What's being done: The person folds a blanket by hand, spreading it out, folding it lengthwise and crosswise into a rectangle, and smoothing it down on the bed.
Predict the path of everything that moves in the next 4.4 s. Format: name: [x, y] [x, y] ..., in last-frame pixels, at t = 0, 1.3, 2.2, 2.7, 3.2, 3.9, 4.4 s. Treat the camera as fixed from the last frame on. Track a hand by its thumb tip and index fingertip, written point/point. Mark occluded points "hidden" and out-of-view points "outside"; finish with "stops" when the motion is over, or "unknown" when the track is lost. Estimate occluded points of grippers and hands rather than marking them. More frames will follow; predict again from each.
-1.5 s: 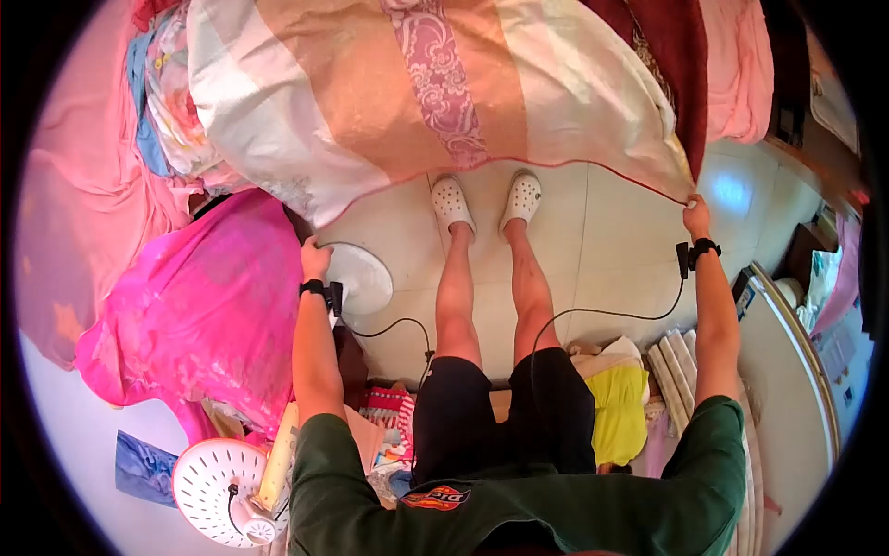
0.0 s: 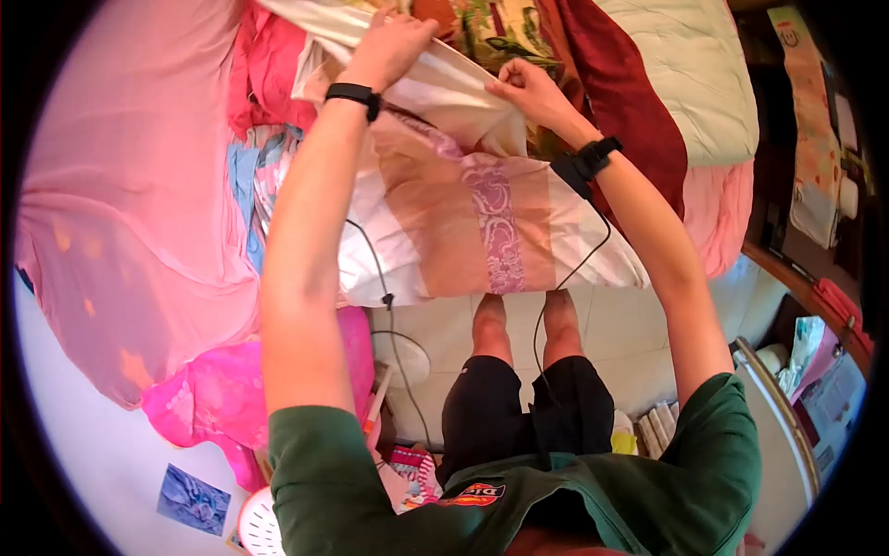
striped pink and maroon floral blanket: [472, 160] [509, 132] [514, 150] [558, 155] [545, 171] [514, 149] [497, 127]
left hand: [424, 28]/[432, 20] outside [653, 136]/[655, 127] [726, 63]/[728, 54] [709, 59]/[718, 40] [356, 192]/[331, 198] [335, 215]/[333, 216]
right hand: [490, 87]/[501, 89] [677, 258]/[679, 248] [679, 275]/[682, 268] [718, 250]/[720, 246] [695, 238]/[700, 235] [624, 153]/[622, 141] [303, 111]/[282, 105]

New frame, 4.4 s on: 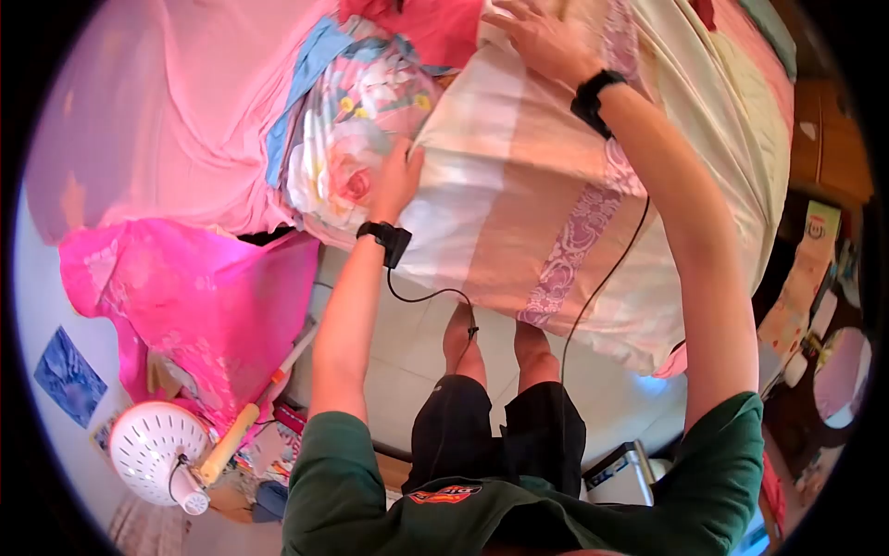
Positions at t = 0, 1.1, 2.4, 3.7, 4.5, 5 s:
striped pink and maroon floral blanket: [576, 167] [588, 167] outside stops
left hand: [421, 151]/[413, 151] [411, 140]/[391, 119] [726, 404]/[722, 403] [830, 294]/[827, 295] [852, 187]/[849, 187] unknown
right hand: [504, 43]/[488, 21] [490, 42]/[490, 14] [730, 421]/[728, 414] [830, 298]/[827, 295] [856, 198]/[853, 196] unknown

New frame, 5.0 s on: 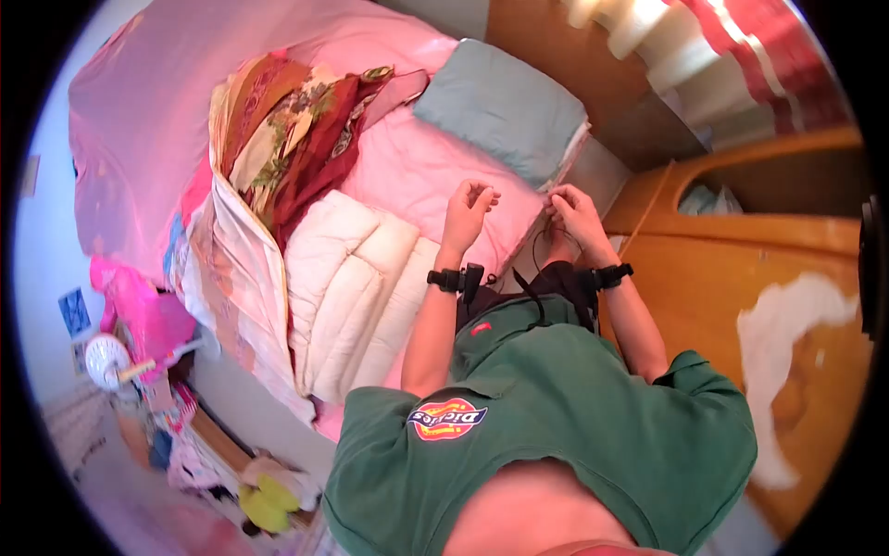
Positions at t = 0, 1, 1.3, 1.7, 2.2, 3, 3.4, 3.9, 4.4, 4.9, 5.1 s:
striped pink and maroon floral blanket: [257, 195] [257, 195] [257, 195] [257, 195] [257, 195] [257, 195] [257, 195] [257, 195] [257, 195] [324, 127] [324, 137]
left hand: [489, 190]/[490, 190] [520, 53]/[520, 55] [528, 37]/[529, 42] [514, 35]/[514, 38] [497, 59]/[498, 65] [445, 29]/[446, 30] [402, 24]/[405, 27] [362, 42]/[369, 47] [373, 94]/[379, 107] [424, 121]/[425, 121] [470, 134]/[473, 135]
right hand: [555, 196]/[549, 195] [542, 40]/[538, 44] [528, 18]/[524, 23] [498, 16]/[493, 22] [438, 43]/[438, 49] [419, 22]/[420, 27] [397, 6]/[397, 11] [333, 24]/[335, 28] [353, 63]/[355, 67] [388, 75]/[387, 79] [392, 80]/[392, 86]

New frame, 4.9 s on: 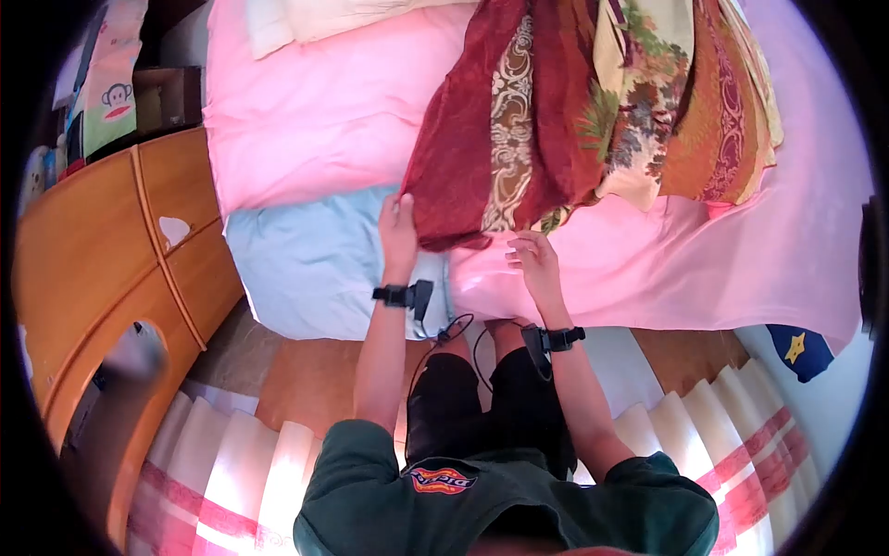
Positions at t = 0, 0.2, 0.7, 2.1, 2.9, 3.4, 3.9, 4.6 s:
striped pink and maroon floral blanket: [583, 104] [567, 82] [622, 73] [633, 90] [547, 88] [527, 97] [490, 38] [511, 45]
left hand: [406, 198]/[411, 199] [340, 222]/[341, 223] [404, 202]/[385, 195] [663, 171]/[646, 129] [507, 223]/[514, 195] [385, 188]/[380, 192] [401, 364]/[398, 362] [427, 386]/[433, 361]
right hand: [520, 247]/[518, 237] [499, 243]/[496, 231] [696, 199]/[695, 187] [639, 247]/[650, 244] [552, 191]/[563, 171] [397, 322]/[403, 304] [412, 459]/[411, 432] [416, 474]/[414, 436]

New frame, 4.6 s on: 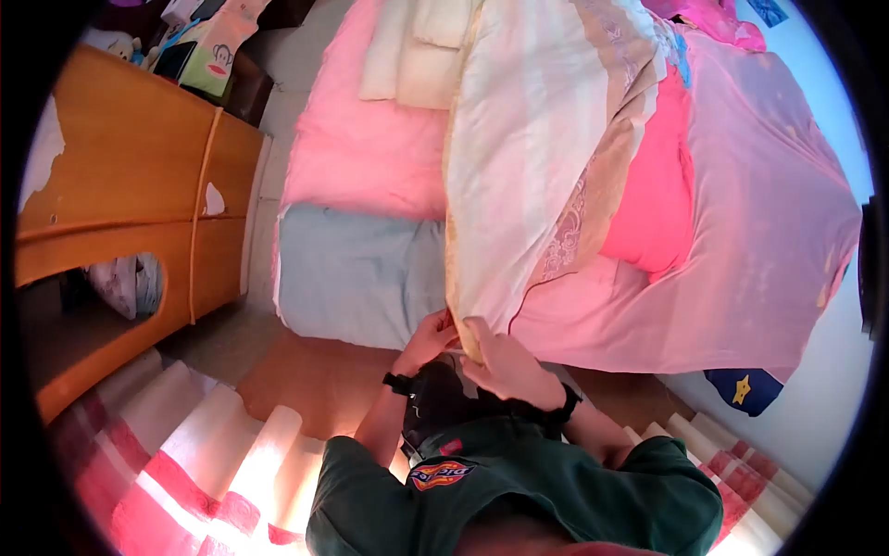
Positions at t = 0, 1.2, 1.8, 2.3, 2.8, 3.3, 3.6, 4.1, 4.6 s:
striped pink and maroon floral blanket: [549, 139] [523, 185] [519, 195] [519, 196] [529, 187] [532, 160] [525, 157] [529, 178] [555, 190]
left hand: [462, 326]/[466, 313] [440, 311]/[421, 286] [446, 314]/[427, 282] [441, 308]/[431, 287] [452, 288]/[427, 274] [399, 269]/[394, 273] [438, 305]/[439, 297] [411, 335]/[429, 326] [479, 317]/[489, 313]
right hand: [467, 363]/[472, 325] [460, 324]/[453, 297] [461, 318]/[451, 286] [468, 303]/[467, 279] [484, 279]/[493, 273] [467, 297]/[472, 290] [443, 303]/[448, 298] [422, 356]/[427, 337] [505, 342]/[495, 328]

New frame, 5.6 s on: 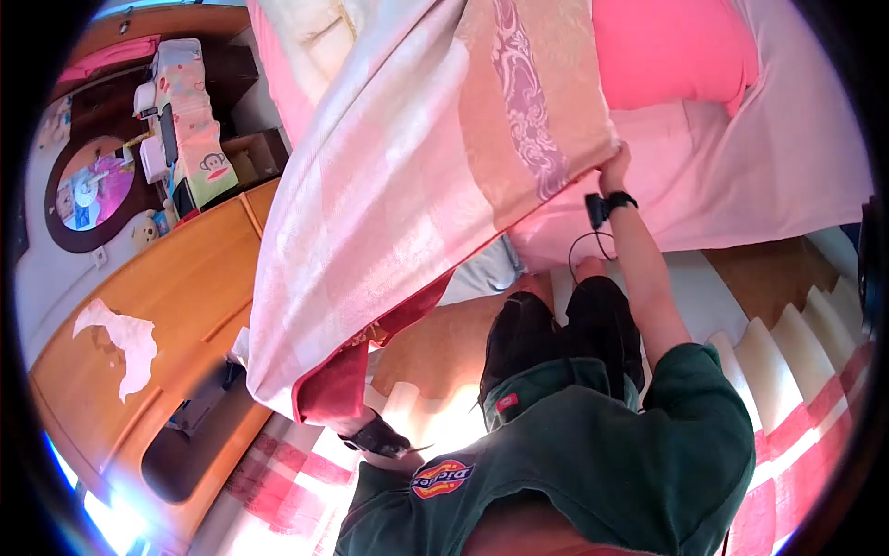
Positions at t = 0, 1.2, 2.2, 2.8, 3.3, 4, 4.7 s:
striped pink and maroon floral blanket: [438, 153] [539, 75] [522, 137] [539, 164] [553, 187] [548, 179] [548, 179]
left hand: [285, 360]/[269, 340] [373, 325]/[369, 316] [378, 361]/[379, 357] [410, 320]/[397, 311] [402, 322]/[402, 312] [409, 306]/[399, 306] [504, 233]/[507, 229]
right hand: [605, 143]/[608, 137] [801, 300]/[805, 274] [748, 348]/[746, 333] [712, 305]/[705, 288] [730, 291]/[742, 274] [722, 274]/[726, 265] [551, 237]/[550, 236]

